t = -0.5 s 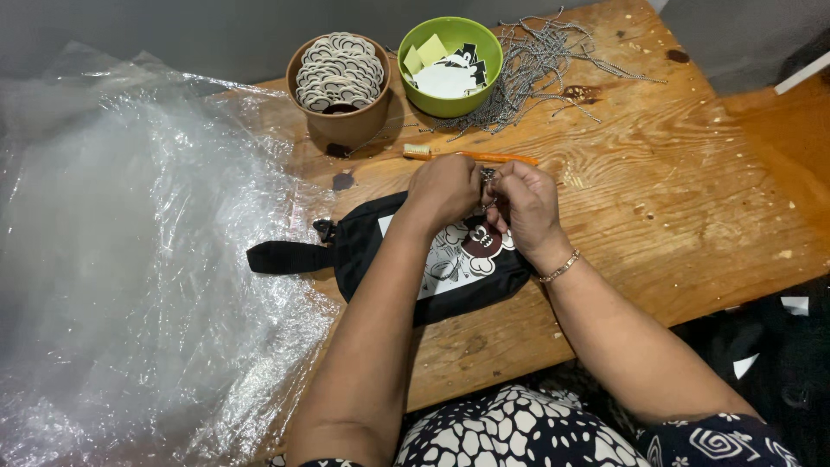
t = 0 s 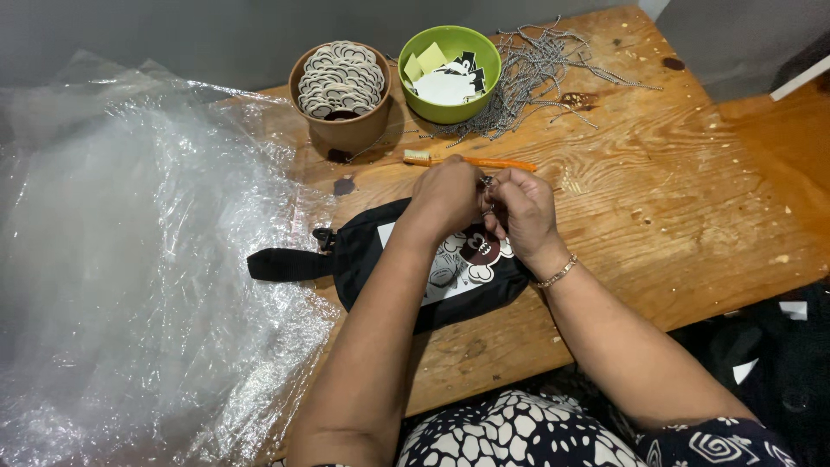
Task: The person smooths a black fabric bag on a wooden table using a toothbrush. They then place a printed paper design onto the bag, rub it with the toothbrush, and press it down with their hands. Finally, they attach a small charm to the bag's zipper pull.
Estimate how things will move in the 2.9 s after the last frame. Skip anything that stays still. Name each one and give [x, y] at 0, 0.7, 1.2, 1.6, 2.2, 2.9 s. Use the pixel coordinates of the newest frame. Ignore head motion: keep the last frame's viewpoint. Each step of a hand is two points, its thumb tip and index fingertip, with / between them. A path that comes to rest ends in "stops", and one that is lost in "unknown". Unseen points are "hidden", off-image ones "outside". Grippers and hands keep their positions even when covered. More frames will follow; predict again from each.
left hand: [478, 194]/[481, 193] [481, 187]/[475, 195] [474, 194]/[474, 193] [477, 185]/[471, 193] [469, 180]/[465, 189] [475, 183]/[458, 187]
right hand: [493, 190]/[490, 195] [493, 188]/[492, 194] [484, 185]/[483, 188] [479, 186]/[480, 182] [481, 178]/[483, 182] [486, 175]/[488, 185]

